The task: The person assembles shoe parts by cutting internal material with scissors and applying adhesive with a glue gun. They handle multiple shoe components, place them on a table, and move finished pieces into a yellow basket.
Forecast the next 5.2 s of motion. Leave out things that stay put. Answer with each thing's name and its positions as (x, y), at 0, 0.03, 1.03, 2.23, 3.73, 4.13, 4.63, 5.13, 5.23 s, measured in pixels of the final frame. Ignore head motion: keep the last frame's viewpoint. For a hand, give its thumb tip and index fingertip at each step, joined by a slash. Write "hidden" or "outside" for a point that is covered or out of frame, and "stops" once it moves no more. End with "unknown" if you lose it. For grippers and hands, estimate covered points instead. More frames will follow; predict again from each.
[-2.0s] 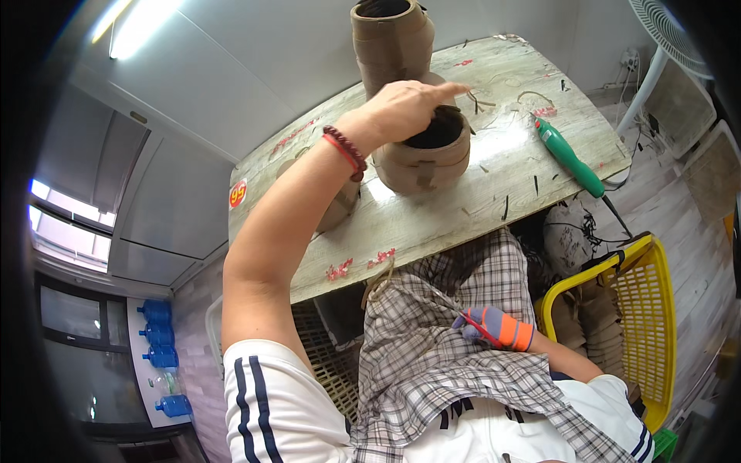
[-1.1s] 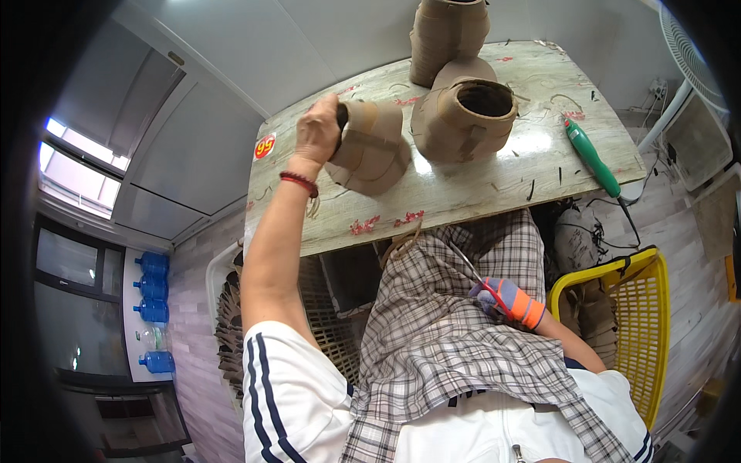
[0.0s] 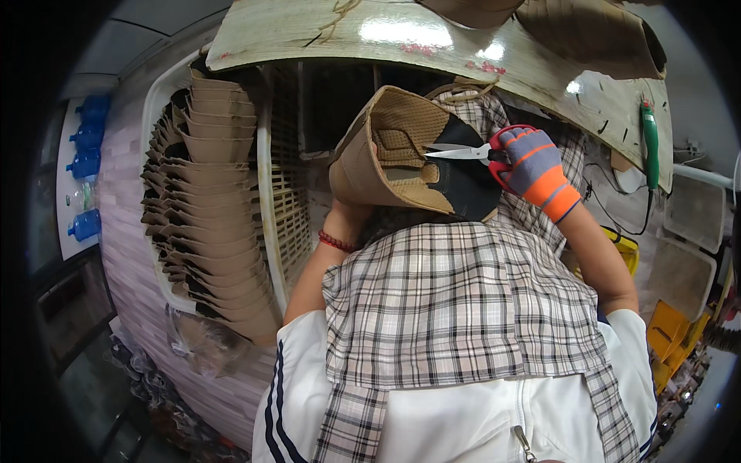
right hand: (496, 165)/(501, 143) (496, 166)/(500, 144) (505, 165)/(510, 145) (491, 174)/(499, 153) (496, 176)/(504, 157) (495, 177)/(505, 156) (496, 177)/(504, 162) (491, 179)/(498, 161) (491, 178)/(498, 160)

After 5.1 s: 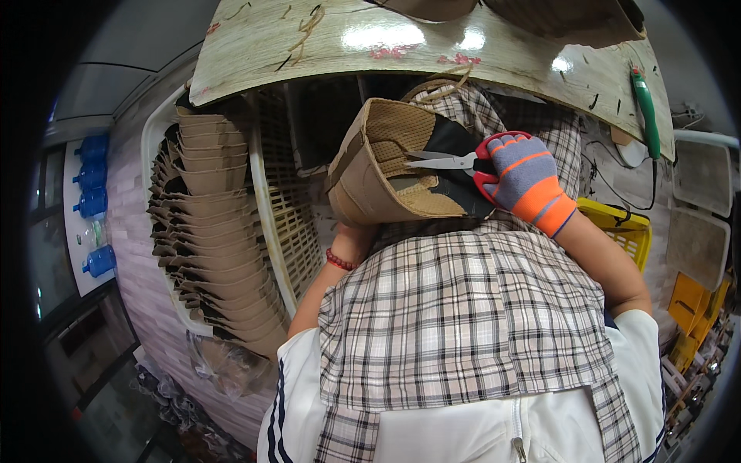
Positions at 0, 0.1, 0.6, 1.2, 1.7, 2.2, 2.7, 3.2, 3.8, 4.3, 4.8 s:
red-handled scissors: (472, 162) (471, 160) (476, 147) (469, 190) (462, 203) (465, 196) (430, 189) (463, 172) (457, 181) (430, 192) (467, 185)
tan boot upper: (401, 164) (400, 165) (402, 165) (394, 171) (395, 183) (398, 182) (392, 179) (395, 178) (394, 182) (390, 181) (396, 178)
left hand: (357, 157)/(366, 149) (357, 157)/(366, 149) (370, 162)/(370, 149) (351, 200)/(359, 181) (369, 221)/(362, 201) (368, 220)/(368, 202) (364, 213)/(370, 202) (369, 214)/(373, 202) (370, 216)/(373, 200) (368, 215)/(370, 200) (353, 187)/(356, 166)
right hand: (482, 174)/(487, 153) (482, 172)/(486, 152) (483, 166)/(492, 145) (482, 201)/(482, 177) (479, 210)/(482, 191) (485, 199)/(484, 183) (450, 192)/(450, 173) (478, 188)/(483, 159) (466, 213)/(482, 175) (444, 215)/(464, 188) (464, 208)/(492, 206)

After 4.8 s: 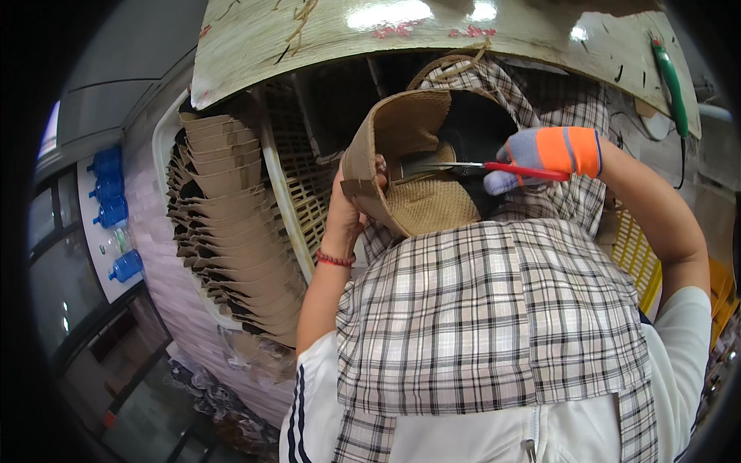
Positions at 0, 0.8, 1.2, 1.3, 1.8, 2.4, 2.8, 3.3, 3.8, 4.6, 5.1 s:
red-handled scissors: (492, 167) (488, 139) (483, 134) (479, 130) (476, 138) (467, 135) (489, 164) (527, 154) (535, 159) (538, 156) (567, 129)
tan boot upper: (417, 162) (427, 147) (424, 149) (422, 151) (419, 154) (412, 158) (406, 165) hidden outside outside outside
left hand: (372, 174)/(373, 152) (377, 129)/(385, 121) (354, 132)/(376, 121) (354, 131)/(377, 122) (363, 132)/(371, 120) (357, 133)/(363, 118) (342, 135)/(362, 129) unknown
right hand: (490, 192)/(519, 188) (487, 147)/(518, 171) (476, 132)/(514, 172) (466, 130)/(508, 173) (460, 150)/(503, 173) (462, 161)/(486, 176) (487, 196)/(506, 178) (520, 180)/(526, 165) (525, 183)/(524, 163) (527, 174)/(524, 162) (559, 162)/(559, 138)

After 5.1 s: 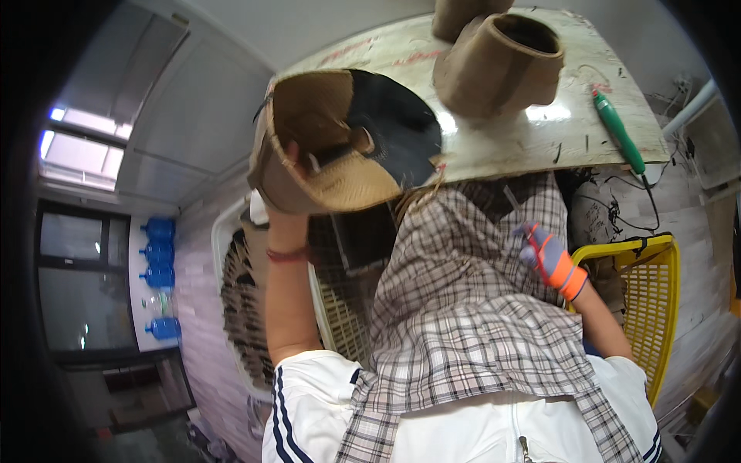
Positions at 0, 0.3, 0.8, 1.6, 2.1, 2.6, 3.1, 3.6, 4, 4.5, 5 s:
red-handled scissors: (524, 225) (491, 229) (477, 236) (476, 232) (472, 236) (473, 243) (475, 244) (479, 251) (473, 285) (477, 266) (454, 272)
tan boot upper: (342, 141) (416, 255) (424, 256) (429, 255) (428, 255) (427, 254) (426, 255) (421, 260) (422, 273) stops
left hand: (298, 152)/(306, 134) (378, 244)/(386, 239) (399, 261)/(397, 254) (387, 257)/(394, 249) (387, 257)/(392, 247) (387, 259)/(390, 247) (391, 263)/(390, 252) (383, 277)/(388, 270) (396, 300)/(392, 289) (395, 300)/(397, 289) (396, 297)/(401, 290)
right hand: (520, 254)/(520, 234) (499, 239)/(500, 219) (490, 242)/(487, 227) (488, 239)/(485, 223) (487, 242)/(482, 227) (485, 251)/(490, 236) (477, 254)/(491, 246) (482, 267)/(487, 250) (488, 295)/(488, 273) (487, 275)/(488, 259) (466, 276)/(463, 260)

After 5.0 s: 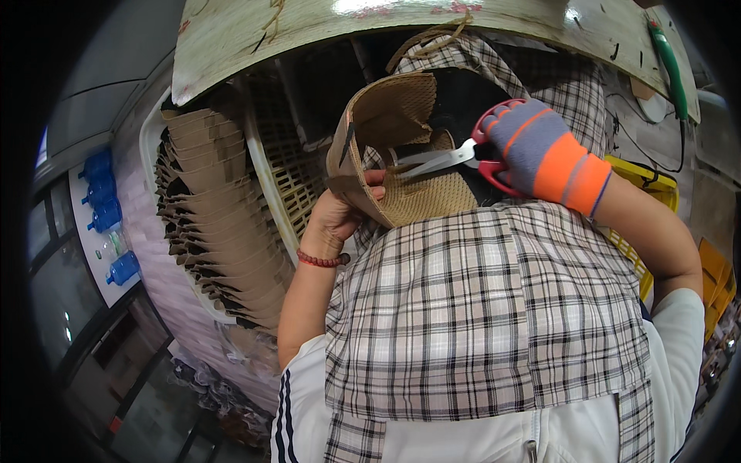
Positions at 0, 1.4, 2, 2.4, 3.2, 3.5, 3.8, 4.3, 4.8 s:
red-handled scissors: (469, 153) (466, 156) (454, 159) (484, 144) (477, 113) (470, 116) (474, 105) (480, 131) (538, 147)
tan boot upper: (403, 150) (402, 150) (401, 150) (411, 133) (408, 135) (406, 137) (405, 136) (402, 139) (318, 42)
left hand: (378, 185)/(382, 174) (383, 191)/(385, 172) (381, 192)/(381, 172) (361, 123)/(366, 107) (364, 117)/(369, 105) (362, 122)/(363, 103) (352, 115)/(349, 93) (349, 114)/(352, 94) (243, 71)/(262, 30)
right hand: (488, 159)/(483, 136) (477, 195)/(494, 147) (472, 177)/(484, 154) (501, 121)/(520, 189) (475, 126)/(507, 160) (462, 133)/(495, 160) (448, 131)/(487, 160) (454, 156)/(500, 153) (514, 171)/(525, 151)

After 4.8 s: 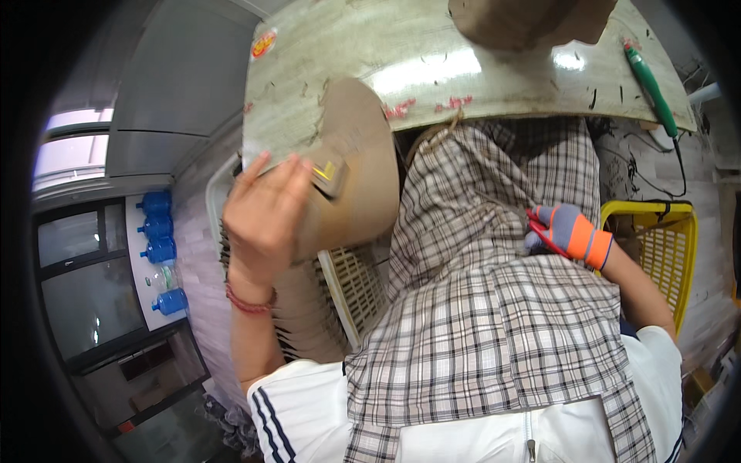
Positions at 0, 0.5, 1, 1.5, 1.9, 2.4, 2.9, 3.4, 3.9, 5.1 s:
red-handled scissors: (531, 220) (530, 208) (549, 187) (629, 86) (626, 71) (627, 49) (642, 73) stops
tan boot upper: (342, 174) hidden outside outside outside hidden outside outside hidden hidden
stack of tan boot uppers: (527, 25) (527, 25) (527, 25) (527, 25) (527, 25) (527, 25) outside outside outside hidden
right hand: (521, 242)/(534, 221) (507, 220)/(510, 216) (531, 198)/(523, 204) (607, 98)/(619, 105) (604, 84)/(616, 89) (596, 56)/(606, 58) (558, 20)/(537, 37) (524, 2)/(510, 7) outside unknown

